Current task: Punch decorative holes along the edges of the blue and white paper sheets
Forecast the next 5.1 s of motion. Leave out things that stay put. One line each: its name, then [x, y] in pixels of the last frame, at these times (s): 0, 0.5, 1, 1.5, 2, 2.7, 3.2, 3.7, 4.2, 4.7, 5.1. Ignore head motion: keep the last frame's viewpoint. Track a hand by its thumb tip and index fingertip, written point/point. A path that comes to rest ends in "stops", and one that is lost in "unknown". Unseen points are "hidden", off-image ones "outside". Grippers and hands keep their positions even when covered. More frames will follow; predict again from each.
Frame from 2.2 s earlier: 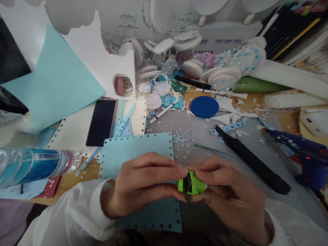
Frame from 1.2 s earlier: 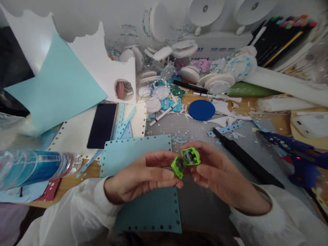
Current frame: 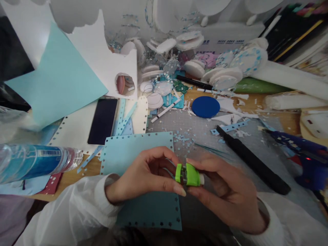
green craft hole punch: [190, 176] [187, 176] [188, 177] [187, 176] [187, 178] [188, 173] [184, 172] [185, 175] [186, 178] [186, 180] [189, 179]
left hand: [185, 198]/[179, 168] [185, 200]/[174, 175] [187, 199]/[175, 176] [186, 198]/[176, 177] [186, 197]/[179, 178] [186, 196]/[185, 167] [185, 189]/[187, 163] [183, 189]/[189, 163] [182, 189]/[189, 164] [184, 191]/[192, 166] [185, 195]/[192, 167]
right hand: [188, 187]/[188, 165] [186, 188]/[185, 168] [186, 188]/[185, 167] [184, 191]/[184, 170] [184, 190]/[184, 170] [191, 184]/[186, 163] [184, 179]/[188, 167] [188, 179]/[187, 168] [190, 179]/[186, 168] [192, 180]/[186, 170] [189, 189]/[188, 168]

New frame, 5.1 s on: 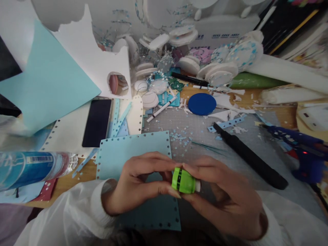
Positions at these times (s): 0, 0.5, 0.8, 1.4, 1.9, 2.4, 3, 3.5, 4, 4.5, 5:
green craft hole punch: [184, 181] [182, 178] [182, 176] [185, 173] [182, 174] [181, 177] hidden hidden [203, 186] hidden hidden
left hand: [181, 198]/[187, 169] [178, 199]/[177, 174] [180, 195]/[176, 175] [179, 185]/[179, 170] [179, 192]/[180, 169] [180, 193]/[183, 170] unknown
right hand: [185, 190]/[183, 171] [181, 192]/[179, 172] [180, 189]/[177, 168] [183, 182]/[182, 166] [182, 183]/[179, 167] [182, 184]/[177, 168] unknown

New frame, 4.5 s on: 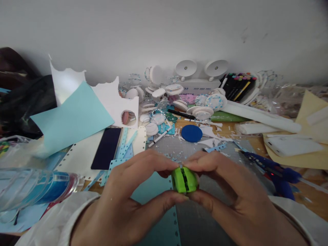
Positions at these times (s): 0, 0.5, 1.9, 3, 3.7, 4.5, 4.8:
green craft hole punch: [184, 180] [186, 180] [182, 169] [187, 177] [183, 181] [185, 186] [186, 188]
left hand: [179, 196]/[183, 171] [179, 198]/[186, 169] [184, 177]/[181, 164] [188, 209]/[192, 166] [188, 201]/[192, 168] [183, 213]/[190, 174] [185, 223]/[189, 173]
right hand: [191, 189]/[188, 174] [194, 189]/[189, 175] [181, 181]/[178, 164] [182, 196]/[190, 176] [185, 200]/[189, 178] [194, 190]/[184, 176] [186, 204]/[183, 176]

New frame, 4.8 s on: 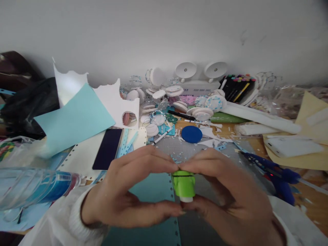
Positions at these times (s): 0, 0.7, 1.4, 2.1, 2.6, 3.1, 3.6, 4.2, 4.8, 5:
green craft hole punch: [184, 185] [178, 183] [181, 180] [170, 196] [165, 194] [169, 193] [170, 188] [218, 190] outside outside
blue paper sheet with punched edges: [142, 202] [142, 202] [142, 202] [142, 202] [142, 202] [142, 202] [142, 202] [142, 202] [138, 233] outside
left hand: [183, 218]/[187, 171] [170, 184]/[171, 174] [183, 201]/[179, 169] [189, 226]/[161, 192] [185, 214]/[159, 190] [177, 211]/[146, 189] [177, 203]/[152, 190] [149, 170]/[143, 166] [151, 165]/[151, 159] [151, 164]/[150, 164]
right hand: [184, 201]/[181, 174] [177, 206]/[173, 171] [180, 200]/[179, 167] [168, 211]/[161, 188] [173, 197]/[160, 193] [171, 218]/[166, 176] [173, 201]/[165, 175] [218, 197]/[213, 180] outside/[243, 231] outside/[249, 237]

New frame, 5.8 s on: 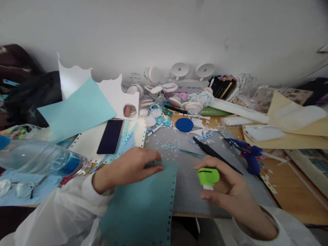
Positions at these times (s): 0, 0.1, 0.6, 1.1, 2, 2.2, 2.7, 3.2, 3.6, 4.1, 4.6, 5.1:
green craft hole punch: [208, 178] [198, 168] [177, 157] [172, 157] [172, 150] [172, 149] [174, 151] [172, 154] [172, 152] [179, 138] [176, 141] [174, 147]
blue paper sheet with punched edges: [141, 202] [140, 196] [146, 185] [144, 183] [147, 181] [147, 181] [149, 183] [146, 187] [146, 186] stops
left hand: [162, 169]/[160, 165] [163, 165]/[161, 166] [164, 155]/[162, 161] [163, 155]/[163, 158] [163, 148]/[164, 153] [163, 148]/[163, 154] [164, 151]/[170, 151] [175, 168]/[166, 153] [175, 162]/[166, 154] [161, 158]/[159, 151] [169, 144]/[169, 135] [171, 150]/[176, 144]
right hand: [198, 191]/[198, 170] [188, 182]/[187, 165] [177, 163]/[172, 154] [169, 166]/[166, 156] [169, 159]/[167, 144] [168, 160]/[167, 144] [170, 158]/[169, 149] [169, 159]/[168, 150] [169, 156]/[167, 150] [178, 140]/[176, 135] [171, 148]/[172, 135] [176, 152]/[174, 143]

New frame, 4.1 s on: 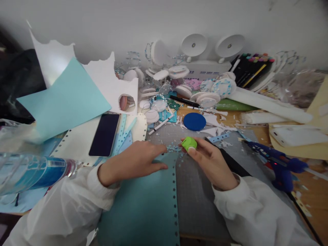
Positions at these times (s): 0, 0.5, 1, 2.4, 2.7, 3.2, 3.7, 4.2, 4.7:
green craft hole punch: [189, 144] [186, 149] [184, 164] [188, 168] [189, 168] [186, 165] [185, 174] [187, 159] [179, 196]
left hand: [164, 167]/[162, 158] [176, 156]/[176, 142] [180, 169]/[187, 161] [188, 165]/[192, 163] [188, 164]/[191, 162] [184, 177]/[191, 159] [186, 184]/[195, 172] [188, 169]/[188, 151] [173, 213]/[187, 183]
right hand: [188, 149]/[184, 139] [178, 158]/[179, 141] [186, 169]/[185, 159] [189, 177]/[190, 161] [193, 175]/[190, 162] [189, 184]/[189, 157] [191, 181]/[187, 169] [183, 171]/[185, 152] [209, 173]/[205, 170]

